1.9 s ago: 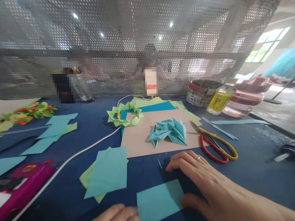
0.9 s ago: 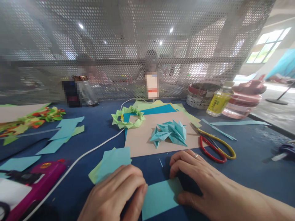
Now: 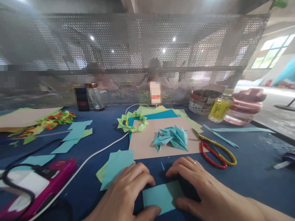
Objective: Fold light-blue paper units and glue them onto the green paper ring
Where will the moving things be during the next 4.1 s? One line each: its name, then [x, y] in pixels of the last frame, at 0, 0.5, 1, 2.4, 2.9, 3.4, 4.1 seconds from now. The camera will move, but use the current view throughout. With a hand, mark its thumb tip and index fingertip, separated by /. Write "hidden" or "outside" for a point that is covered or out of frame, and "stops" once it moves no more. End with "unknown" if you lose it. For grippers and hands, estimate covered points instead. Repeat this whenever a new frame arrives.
light-blue paper sheet: [163, 197] [163, 197] [164, 195] [164, 190] [165, 193] [165, 183] [162, 195]
left hand: [148, 205]/[153, 191] [149, 205]/[154, 189] [145, 198]/[147, 201] [143, 176]/[156, 166] [148, 195]/[164, 189] [156, 179]/[159, 177] [148, 197]/[165, 182]
right hand: [182, 200]/[167, 178] [181, 203]/[174, 186] [184, 193]/[174, 185] [188, 179]/[185, 191] [179, 182]/[178, 185] [179, 174]/[178, 181] [180, 175]/[175, 182]

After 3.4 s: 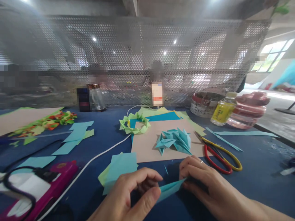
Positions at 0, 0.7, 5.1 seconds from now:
light-blue paper sheet: [170, 189] [167, 202] [166, 191]
left hand: [162, 185]/[164, 183] [152, 204]/[171, 188] unknown
right hand: [183, 180]/[183, 187] [185, 181]/[181, 188] [173, 215]/[174, 192]

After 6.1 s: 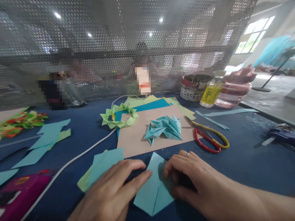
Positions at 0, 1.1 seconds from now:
left hand: [123, 185]/[150, 173] [150, 201]/[156, 213]
right hand: [181, 187]/[171, 183] outside

